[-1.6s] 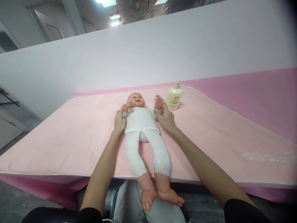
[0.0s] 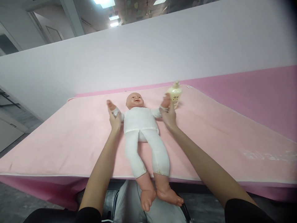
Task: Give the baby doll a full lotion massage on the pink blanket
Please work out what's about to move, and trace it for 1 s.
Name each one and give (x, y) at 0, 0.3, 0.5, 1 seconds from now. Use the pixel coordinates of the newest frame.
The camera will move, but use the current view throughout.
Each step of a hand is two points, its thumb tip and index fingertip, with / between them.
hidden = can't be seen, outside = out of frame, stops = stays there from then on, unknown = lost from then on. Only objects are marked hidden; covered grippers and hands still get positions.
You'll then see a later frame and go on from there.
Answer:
left hand: (122, 114)/(116, 104) (124, 117)/(126, 106) (121, 114)/(113, 105) (122, 115)/(119, 106)
right hand: (161, 110)/(165, 99) (154, 116)/(148, 107) (155, 113)/(157, 102) (158, 112)/(162, 103)

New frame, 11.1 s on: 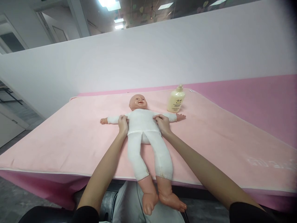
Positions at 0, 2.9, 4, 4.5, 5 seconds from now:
right hand: (157, 118)/(153, 118) (157, 119)/(154, 118) (159, 121)/(159, 118) (164, 118)/(164, 117) (168, 110)/(167, 110)

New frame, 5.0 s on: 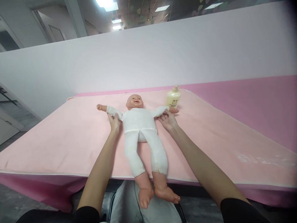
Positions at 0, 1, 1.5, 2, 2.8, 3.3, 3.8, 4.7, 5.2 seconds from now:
right hand: (164, 110)/(164, 110) (154, 115)/(156, 108) (157, 122)/(159, 121) (154, 115)/(152, 114) (152, 113)/(152, 116) (154, 117)/(152, 114) (158, 121)/(157, 120) (153, 115)/(152, 116) (157, 121)/(156, 120)

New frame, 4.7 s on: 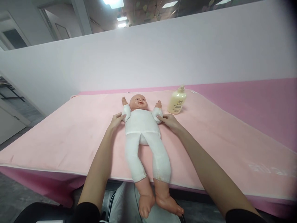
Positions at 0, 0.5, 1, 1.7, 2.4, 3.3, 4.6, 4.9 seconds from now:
left hand: (126, 115)/(127, 115) (124, 122)/(124, 121) (126, 113)/(127, 116) (127, 121)/(128, 116) (126, 115)/(128, 115) (125, 123)/(128, 118) (126, 113)/(127, 116) (125, 122)/(126, 118)
right hand: (156, 116)/(155, 116) (160, 122)/(159, 121) (155, 114)/(155, 118) (156, 120)/(155, 117) (156, 116)/(154, 115) (158, 123)/(155, 119) (155, 116)/(154, 117) (157, 122)/(155, 119)

